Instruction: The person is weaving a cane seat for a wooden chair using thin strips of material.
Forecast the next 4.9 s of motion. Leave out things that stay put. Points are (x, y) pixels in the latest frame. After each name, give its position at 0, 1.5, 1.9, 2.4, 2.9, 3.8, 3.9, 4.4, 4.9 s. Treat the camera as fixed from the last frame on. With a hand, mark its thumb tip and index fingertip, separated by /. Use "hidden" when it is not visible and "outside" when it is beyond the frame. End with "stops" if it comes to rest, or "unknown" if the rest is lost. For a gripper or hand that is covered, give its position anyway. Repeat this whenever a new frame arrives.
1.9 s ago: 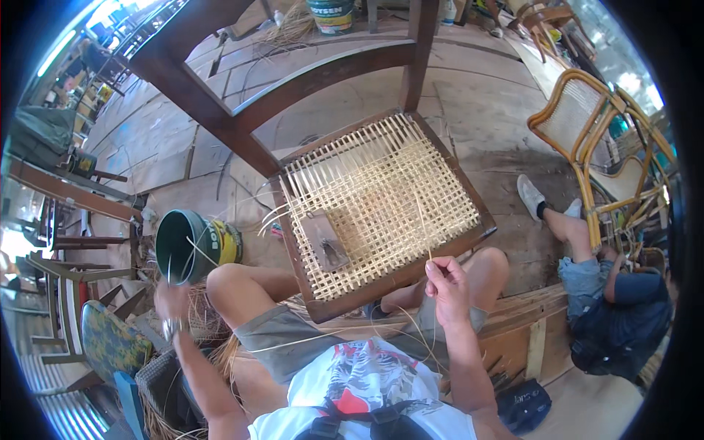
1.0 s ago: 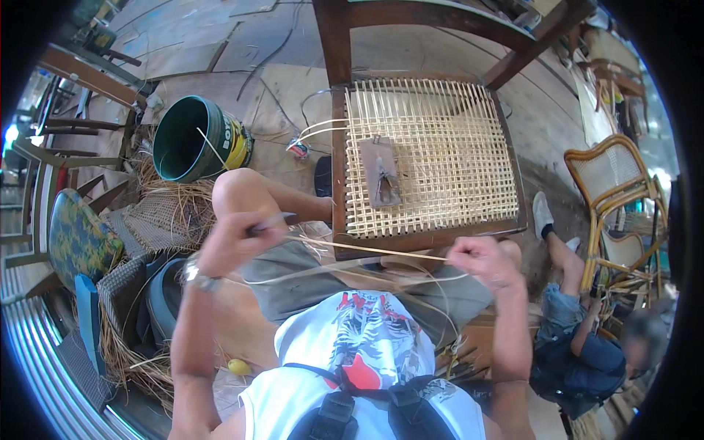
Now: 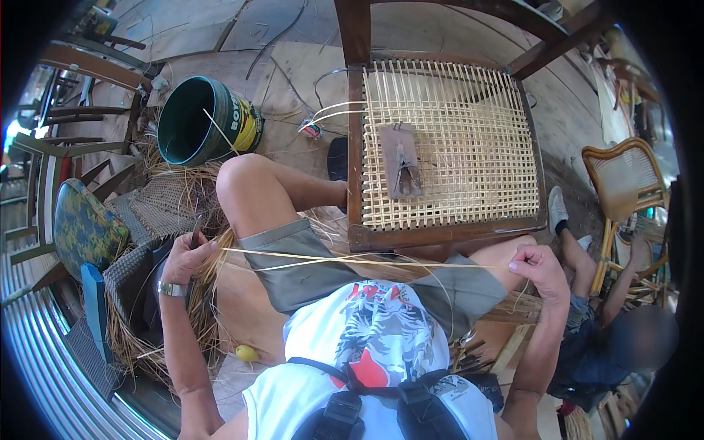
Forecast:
long thin cane strip: (363, 261) (392, 242) (410, 255) (486, 272) (457, 299) (448, 290) (455, 297) (460, 298) (475, 277)
small steel knife: (197, 232) (244, 213) (191, 225) (447, 231) (420, 270) (400, 257) (384, 259) (369, 254) (337, 233)
left hand: (214, 244)/(206, 249) (259, 229)/(256, 233) (198, 240)/(194, 235) (440, 258)/(448, 231) (426, 287)/(420, 282) (399, 271)/(393, 267) (389, 273)/(381, 273) (368, 264)/(361, 259) (339, 240)/(335, 233)
right hand: (513, 269)/(516, 271) (481, 255)/(479, 257) (518, 274)/(516, 274) (528, 285)/(528, 285) (555, 322)/(562, 323) (484, 303)/(481, 303) (500, 317)/(498, 315) (523, 322)/(523, 322) (537, 321)/(534, 324)

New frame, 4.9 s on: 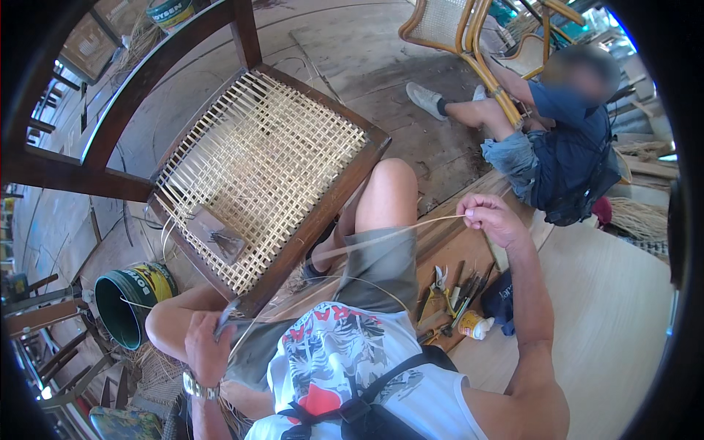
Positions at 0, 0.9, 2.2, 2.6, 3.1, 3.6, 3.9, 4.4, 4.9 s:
long thin cane strip: (368, 242) (388, 242) (381, 240) (372, 254) (317, 270) (265, 248) (260, 261) (323, 233) (278, 262)
small steel knife: (224, 319) (366, 227) (358, 235) (359, 238) (263, 201) (164, 255) (156, 287) (194, 273) (247, 262)
yellow and black pruning shears: (439, 288) (439, 280) (436, 263) (440, 261) hidden hidden hidden hidden hidden
left hand: (229, 322)/(224, 319) (390, 248)/(388, 251) (379, 255)/(374, 255) (377, 255)/(376, 257) (300, 216)/(300, 216) (183, 242)/(191, 245) (170, 274)/(177, 273) (205, 273)/(217, 279) (270, 264)/(277, 264)
right hand: (466, 214)/(467, 219) (422, 291)/(444, 271) (422, 280)/(412, 256) (422, 266)/(422, 263) (395, 232)/(404, 210) (358, 247)/(353, 255) (368, 246)/(365, 251) (353, 250)/(349, 248) (295, 268)/(290, 264)

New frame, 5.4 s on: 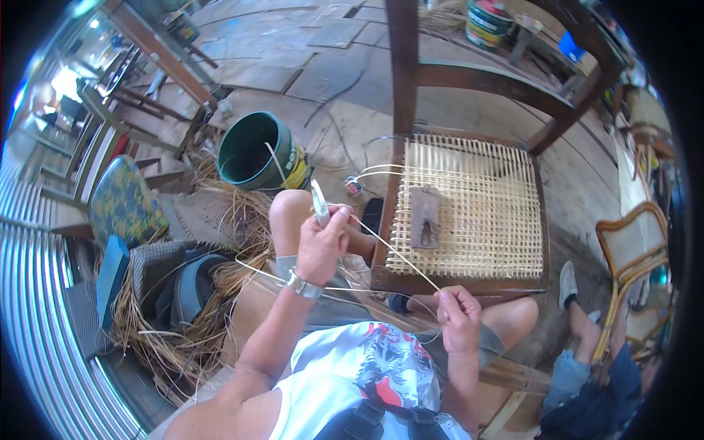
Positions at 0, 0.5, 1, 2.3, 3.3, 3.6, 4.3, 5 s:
long thin cane strip: (396, 253) (394, 251) (405, 250) (425, 276) (503, 309) (458, 332) (477, 295) (462, 288)
small steel knife: (319, 203) (303, 196) (304, 177) (396, 202) (486, 296) (476, 278) (459, 282) (434, 285)
left hand: (345, 210)/(351, 214) (326, 201)/(331, 206) (326, 181)/(330, 183) (416, 219)/(418, 221) (483, 320)/(480, 320) (477, 300)/(471, 302) (466, 303)/(459, 305) (451, 294)/(447, 297)
right hand: (443, 293)/(438, 296) (460, 302)/(457, 303) (476, 318)/(474, 320) (503, 338)/(485, 297) (501, 312)/(500, 313) (491, 409)/(489, 409) (433, 422)/(447, 424) (487, 329)/(480, 321)

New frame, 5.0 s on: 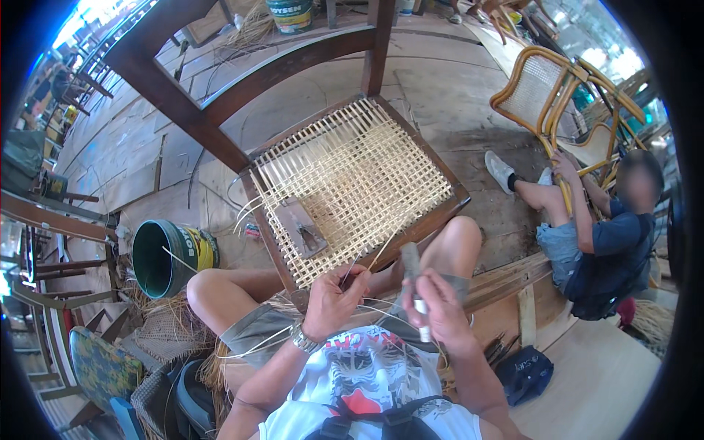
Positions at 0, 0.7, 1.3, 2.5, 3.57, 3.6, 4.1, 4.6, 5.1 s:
long thin cane strip: (374, 262) (380, 255) (368, 302) (368, 271) (358, 298) (360, 297) (380, 291) (440, 254) (430, 236)
small steel knife: (347, 278) (344, 279) (349, 288) (333, 294) (285, 287) (285, 283) (307, 200) (383, 203) (361, 184)
white-handled sharpening file: (416, 288) (380, 290) (389, 294) (360, 301) (489, 270) (487, 275) hidden hidden hidden
left hand: (366, 275)/(368, 279) (355, 281)/(357, 281) (357, 291)/(355, 294) (345, 297)/(349, 300) (304, 294)/(309, 296) (304, 288)/(311, 290) (332, 206)/(339, 210) (397, 198)/(392, 202) (400, 238)/(388, 224)
right hand: (425, 279)/(413, 277) (375, 278)/(363, 268) (386, 282)/(373, 274) (366, 302)/(349, 293) (492, 248)/(487, 235) (488, 257)/(483, 243) (478, 325)/(487, 315) (465, 271)/(455, 280) (434, 250)/(428, 255)

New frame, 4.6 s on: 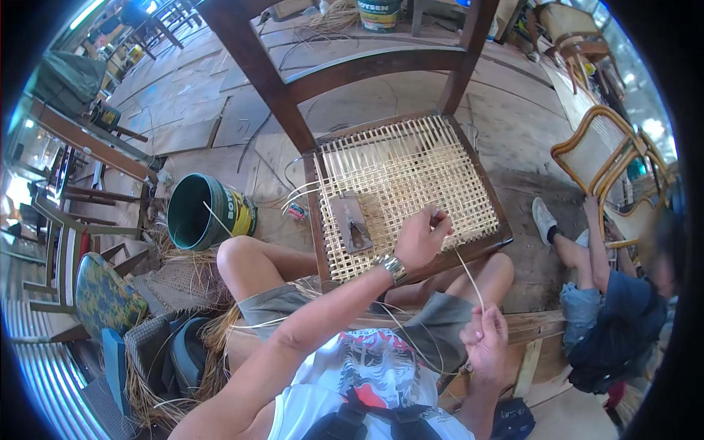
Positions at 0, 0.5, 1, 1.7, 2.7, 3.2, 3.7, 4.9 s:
long thin cane strip: (473, 284) (468, 265) (379, 287) (367, 234) (346, 281) (429, 274) (399, 292) (397, 290)
small steel knife: (433, 221) (418, 199) stops
left hand: (449, 220)/(443, 222) (441, 259)/(433, 242) (347, 258)/(351, 261) (330, 233)/(341, 229) (196, 325)/(200, 330) (219, 279)/(221, 270) (321, 198)/(328, 191) (309, 191)/(316, 191)
right hand: (491, 307)/(480, 312) (468, 279)/(462, 282) (405, 306)/(401, 304) (376, 242)/(373, 249) (518, 177)/(518, 178) (458, 138)/(456, 137) (336, 169)/(342, 168) (331, 175)/(336, 171)

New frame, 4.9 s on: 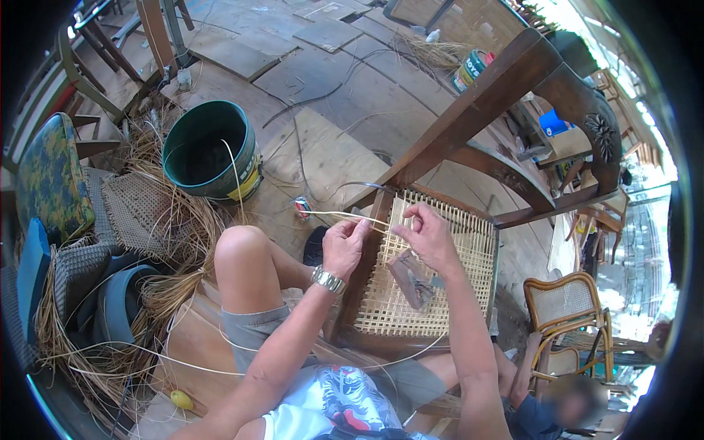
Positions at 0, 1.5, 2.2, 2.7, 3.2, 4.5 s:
left hand: (366, 222)/(368, 223) (367, 230)/(379, 234) (371, 233)/(381, 235) (366, 228)/(381, 236) (374, 232)/(382, 230) (376, 233)/(381, 223)
right hand: (403, 227)/(408, 225) (392, 232)/(398, 234) (390, 234)/(392, 229) (411, 223)/(412, 219) stops

